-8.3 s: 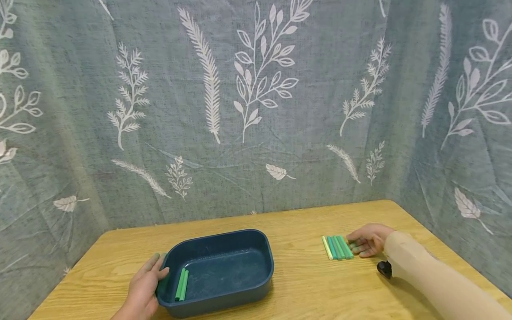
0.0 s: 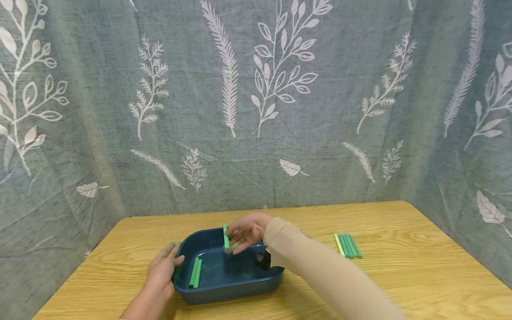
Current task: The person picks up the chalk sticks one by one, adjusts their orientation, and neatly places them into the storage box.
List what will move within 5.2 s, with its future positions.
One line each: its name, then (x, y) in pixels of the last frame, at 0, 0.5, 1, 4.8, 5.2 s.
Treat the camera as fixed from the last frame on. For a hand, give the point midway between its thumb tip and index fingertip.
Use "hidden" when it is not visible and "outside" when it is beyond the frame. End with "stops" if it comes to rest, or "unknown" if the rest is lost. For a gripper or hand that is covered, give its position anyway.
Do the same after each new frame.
green chalk stick: (226, 236) (217, 254) (210, 265) (202, 273) (202, 273)
right hand: (217, 234) (208, 250) (202, 260) (329, 223) (345, 227)

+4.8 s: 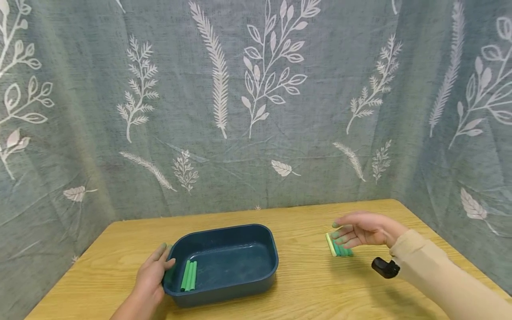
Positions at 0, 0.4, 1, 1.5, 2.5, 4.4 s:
dark green chalk stick: (350, 252) (350, 252) (350, 252) (350, 252) (351, 243) (337, 225)
right hand: (320, 222) (335, 227) (336, 235) (333, 235) (332, 237) (323, 220)

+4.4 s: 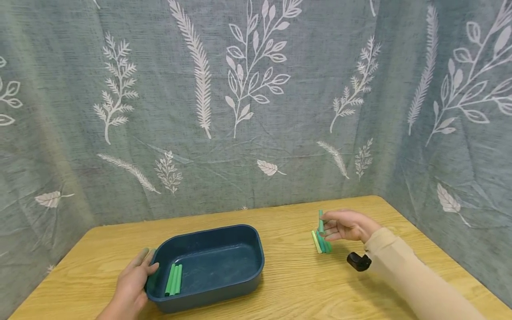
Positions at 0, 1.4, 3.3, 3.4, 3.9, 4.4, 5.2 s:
dark green chalk stick: (321, 222) (285, 214) (236, 217) (234, 217) (215, 224) (205, 236) (192, 268)
right hand: (308, 218) (274, 211) (227, 212) (225, 213) (207, 219) (197, 232) (184, 263)

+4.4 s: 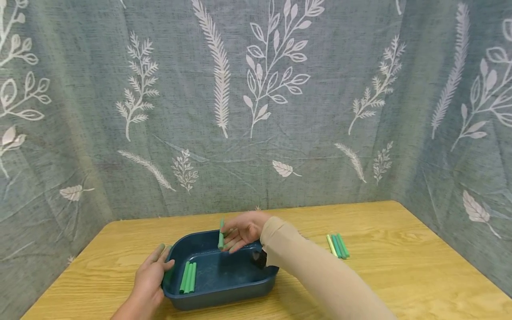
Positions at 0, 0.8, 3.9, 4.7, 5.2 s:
dark green chalk stick: (221, 235) (207, 266) (198, 276) stops
right hand: (212, 230) (199, 262) (281, 224) (312, 228) (328, 230)

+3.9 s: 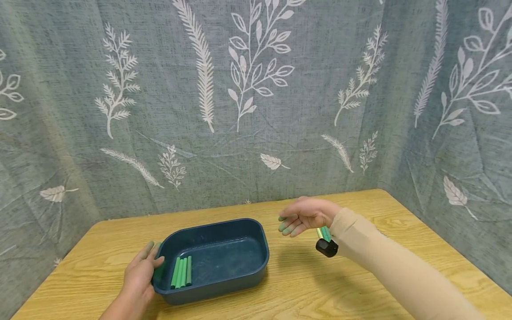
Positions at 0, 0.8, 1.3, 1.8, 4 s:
right hand: (269, 217) (300, 220) (316, 221) (323, 221) (321, 224)

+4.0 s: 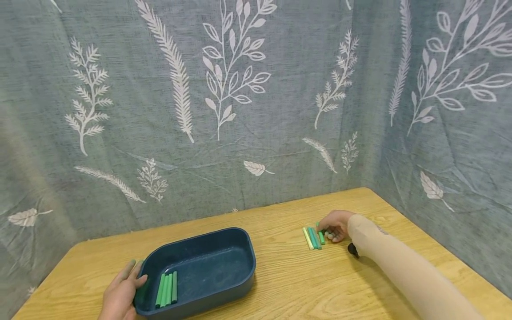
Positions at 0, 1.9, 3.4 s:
green chalk stick: (321, 236) (281, 219) (230, 219)
right hand: (307, 227) (277, 216) (227, 214)

